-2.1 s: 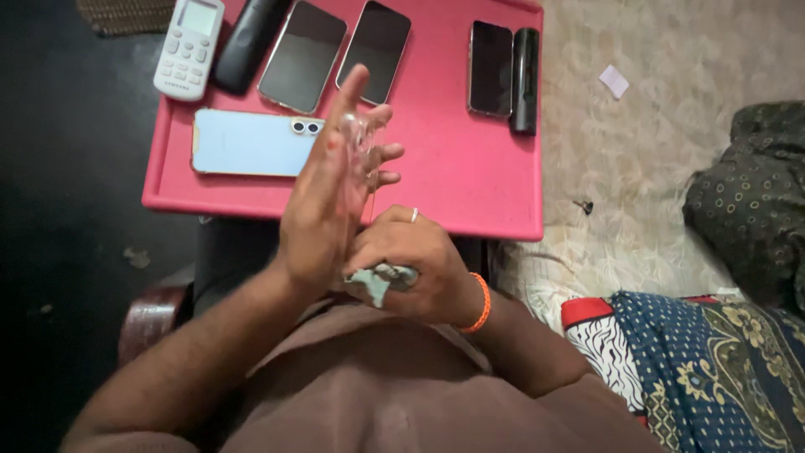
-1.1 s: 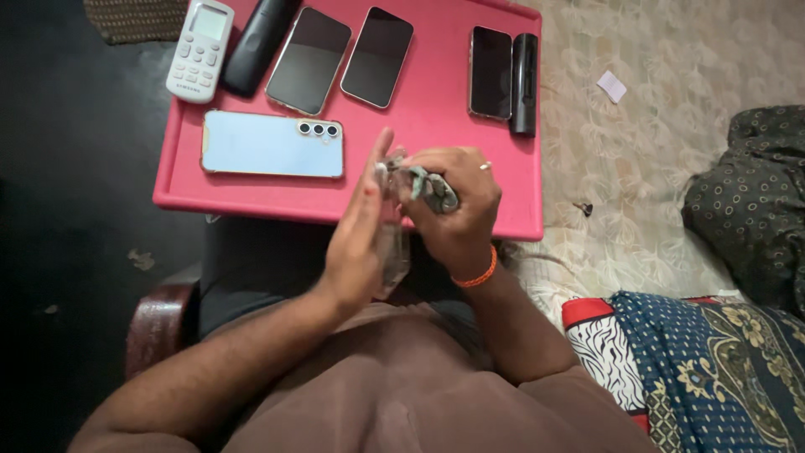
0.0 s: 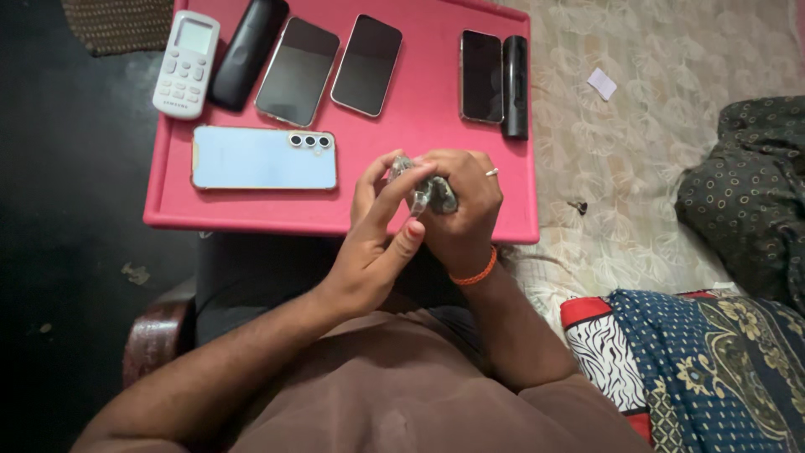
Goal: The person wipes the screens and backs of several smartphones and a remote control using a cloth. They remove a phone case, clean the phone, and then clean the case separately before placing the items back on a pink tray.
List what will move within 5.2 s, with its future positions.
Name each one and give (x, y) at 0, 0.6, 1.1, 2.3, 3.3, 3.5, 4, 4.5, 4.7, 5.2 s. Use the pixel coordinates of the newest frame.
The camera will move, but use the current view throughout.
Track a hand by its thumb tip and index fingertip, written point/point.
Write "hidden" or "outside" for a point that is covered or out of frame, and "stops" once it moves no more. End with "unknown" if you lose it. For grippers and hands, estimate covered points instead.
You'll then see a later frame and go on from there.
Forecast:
bundled patterned cloth: (433, 195) (398, 239) (409, 259) (444, 254) (476, 182) (433, 171) (489, 155) stops
clear phone case: (407, 195) (389, 196) (389, 186) (361, 178) (316, 192) (314, 192) (273, 166) (256, 163) (259, 162) (272, 156)
smartphone with light-coloured edges: (367, 65) (367, 65) (367, 65) (367, 65) (367, 65) (367, 65) (367, 65) (354, 46) (365, 52) (375, 41)
left hand: (416, 229)/(421, 170) (373, 231)/(393, 142) (368, 215)/(393, 145) (351, 210)/(346, 129) (265, 156)/(286, 99) (256, 147)/(302, 109) (196, 120)/(270, 90) (178, 122)/(259, 99) (183, 121)/(263, 101) (200, 115)/(274, 92)
right hand: (403, 180)/(422, 167) (367, 249)/(380, 239) (374, 260)/(383, 241) (365, 254)/(381, 233) (409, 201)/(422, 175) (385, 206)/(410, 149) (373, 156)/(384, 117) (323, 125)/(325, 45) (323, 119)/(341, 63) (374, 73)/(385, 24)

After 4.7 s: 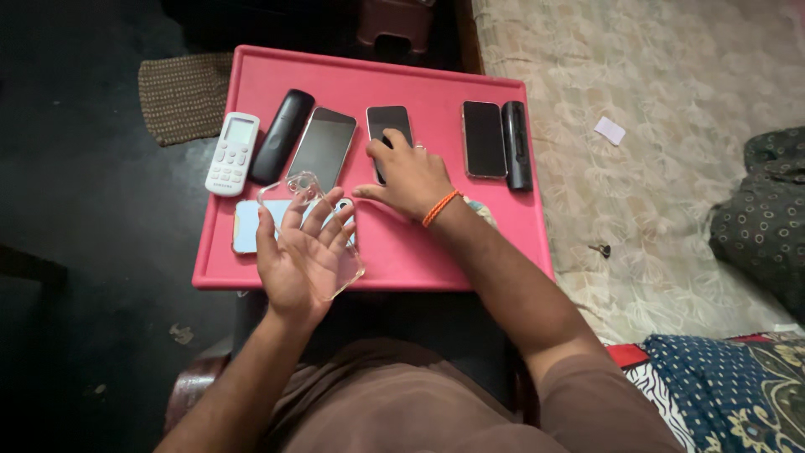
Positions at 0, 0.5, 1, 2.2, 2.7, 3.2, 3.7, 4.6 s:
clear phone case: (312, 235) (322, 230) (331, 230) (357, 239) (354, 237) (365, 240) (373, 239) (372, 215)
smartphone with light-coloured edges: (391, 141) (398, 132) (361, 212) (356, 237) (353, 236) (365, 241) (373, 240) (372, 215)
left hand: (259, 210)/(314, 189) (271, 205)/(322, 181) (295, 203)/(336, 168) (321, 217)/(368, 196) (318, 207)/(334, 193) (319, 208)/(320, 209) (333, 203)/(340, 209) (338, 213)/(336, 181)
right hand: (361, 195)/(372, 152) (399, 156)/(405, 120) (371, 264)/(370, 214) (395, 264)/(374, 250) (397, 277)/(386, 248) (401, 280)/(407, 226) (398, 278)/(413, 215) (393, 261)/(416, 195)

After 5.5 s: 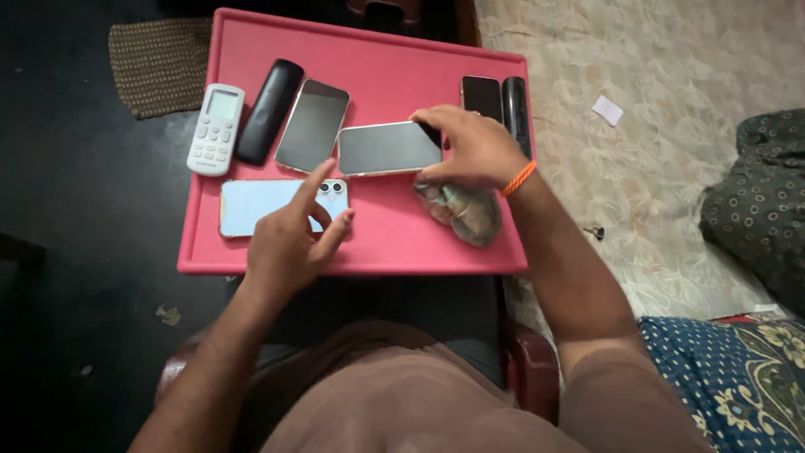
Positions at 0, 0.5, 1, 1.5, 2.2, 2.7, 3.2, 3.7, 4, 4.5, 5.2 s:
bundled patterned cloth: (463, 210) (463, 210) (463, 210) (463, 210) (463, 210) (433, 204) (426, 207) (367, 275) (381, 199) (417, 196) (394, 254)
clear phone case: (390, 148) (375, 128) stops
smartphone with light-coloured edges: (390, 148) (375, 128) stops
dark iPhone: (482, 98) (482, 98) (482, 98) (482, 98) (474, 126) (362, 215) (365, 213) (383, 213) (393, 243) (404, 244) (384, 229)
clear phone case: (482, 98) (482, 98) (482, 98) (482, 98) (474, 125) (362, 214) (365, 213) (383, 213) (393, 243) (404, 243) (384, 229)
left hand: (350, 220)/(327, 159) (361, 240)/(358, 204) (364, 243)/(360, 207) (367, 242)/(365, 202) (386, 218)/(374, 165) (343, 185)/(361, 172) (331, 190)/(378, 190) (326, 204)/(372, 167) (349, 205)/(394, 195) (365, 211)/(414, 221) (347, 212)/(388, 185)
right hand: (420, 180)/(413, 117) (418, 127)/(377, 88) (431, 115)/(428, 69) (447, 152)/(487, 104) (499, 133)/(485, 96) (428, 237)/(434, 186) (405, 227)/(415, 186) (361, 278)/(363, 254) (374, 211)/(379, 180) (404, 203)/(412, 184) (384, 247)/(390, 233)

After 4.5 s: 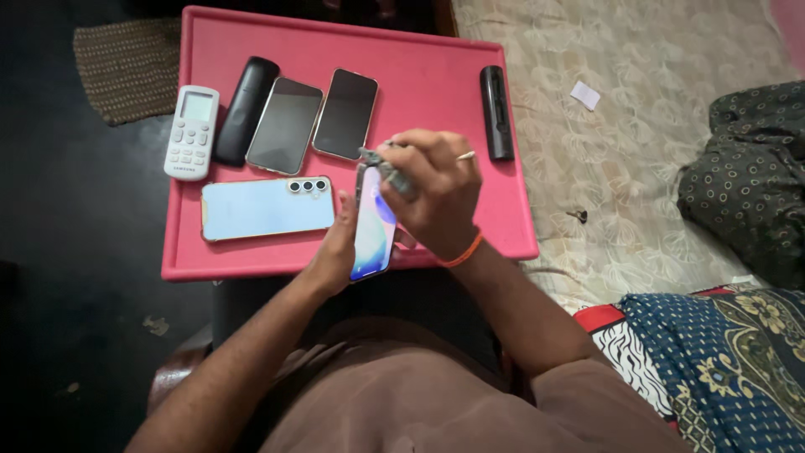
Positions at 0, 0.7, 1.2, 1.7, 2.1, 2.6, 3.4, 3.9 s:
bundled patterned cloth: (390, 174) (371, 235) (362, 223) (382, 230) (360, 231) (378, 213) (368, 237) (374, 223)
dark iPhone: (375, 220) (350, 204) (357, 199) (356, 221) (348, 210) (346, 208) (355, 222) (357, 216)
clear phone case: (375, 220) (359, 207) (357, 204) (358, 224) (351, 213) (354, 212) (357, 225) (361, 219)
left hand: (341, 193)/(393, 202) (320, 195)/(363, 166) (310, 205)/(375, 194) (327, 214)/(373, 206) (311, 202)/(362, 182) (325, 204)/(368, 190) (332, 229)/(365, 213) (335, 213)/(369, 224)
right hand: (378, 182)/(385, 162) (361, 229)/(366, 213) (353, 229)/(347, 213) (370, 230)/(371, 214) (349, 230)/(347, 211) (365, 210)/(365, 192) (354, 236)/(352, 222) (361, 212)/(361, 203)

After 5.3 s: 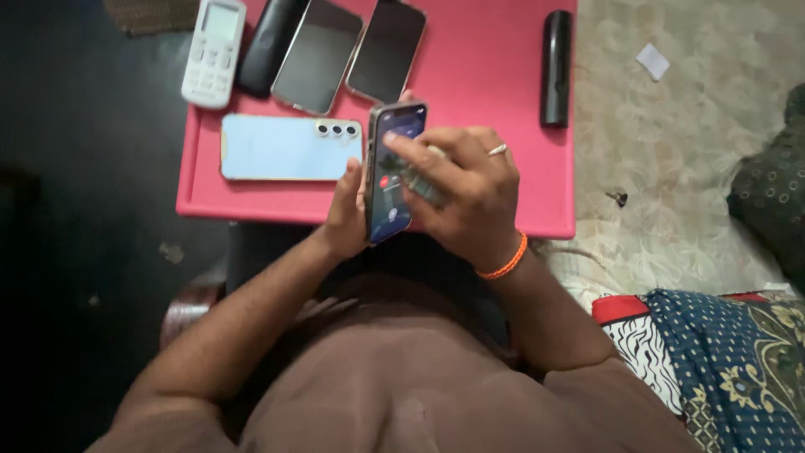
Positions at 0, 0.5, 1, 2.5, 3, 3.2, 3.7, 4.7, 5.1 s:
bundled patterned cloth: (421, 176) (410, 187) (397, 183) (425, 172) (445, 187) (467, 173) (473, 190) (466, 185) (477, 173)
dark iPhone: (394, 172) (386, 178) (384, 178) (404, 206) (406, 209) (415, 199) (431, 184) (427, 172) (405, 186)
clear phone case: (394, 172) (386, 177) (384, 178) (405, 206) (407, 209) (416, 199) (433, 185) (427, 172) (405, 186)
left hand: (349, 162)/(409, 157) (339, 156)/(411, 154) (352, 171)/(403, 160) (400, 193)/(421, 148) (395, 217)/(417, 146) (393, 209)/(425, 138) (418, 214)/(438, 134) (403, 191)/(430, 123) (372, 167)/(416, 123)
right hand: (403, 183)/(393, 142) (403, 192)/(392, 147) (394, 184)/(389, 149) (408, 166)/(417, 143) (428, 171)/(437, 156) (439, 163)/(451, 150) (453, 174)/(459, 153) (438, 173)/(449, 158) (436, 183)/(453, 163)

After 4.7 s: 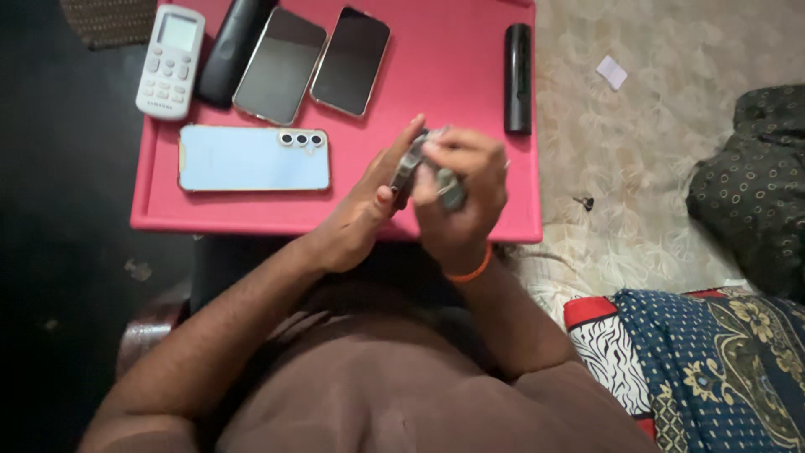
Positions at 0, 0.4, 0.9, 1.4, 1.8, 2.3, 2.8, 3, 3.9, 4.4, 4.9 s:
bundled patterned cloth: (447, 186) (458, 175) (434, 244) (440, 252) (436, 255) (438, 240) (439, 219) (434, 207) (436, 137) (410, 182) (403, 178)
dark iPhone: (407, 174) (386, 188) (389, 176) (388, 195) (394, 192) (401, 163) (423, 125) (398, 90) (386, 169) (387, 190) (378, 199)
clear phone case: (407, 174) (386, 188) (390, 176) (390, 196) (395, 192) (402, 162) (423, 131) (419, 145) (465, 100) stops
left hand: (383, 193)/(411, 124) (352, 168)/(397, 124) (334, 97)/(370, 125) (373, 122)/(406, 129) (413, 109)/(427, 132) (399, 100)/(420, 83) (412, 108)/(422, 86) (373, 59)/(371, 22) (334, 126)/(403, 109) (359, 163)/(408, 143) (305, 168)/(399, 152)
right hand: (419, 175)/(429, 159) (417, 184)/(434, 164) (412, 238)/(398, 225) (423, 251)/(406, 234) (416, 253)/(397, 214) (433, 215)/(418, 205) (444, 175)/(425, 176) (444, 169)/(425, 177) (421, 146)/(436, 112) (398, 190)/(397, 164) (374, 208)/(370, 183)

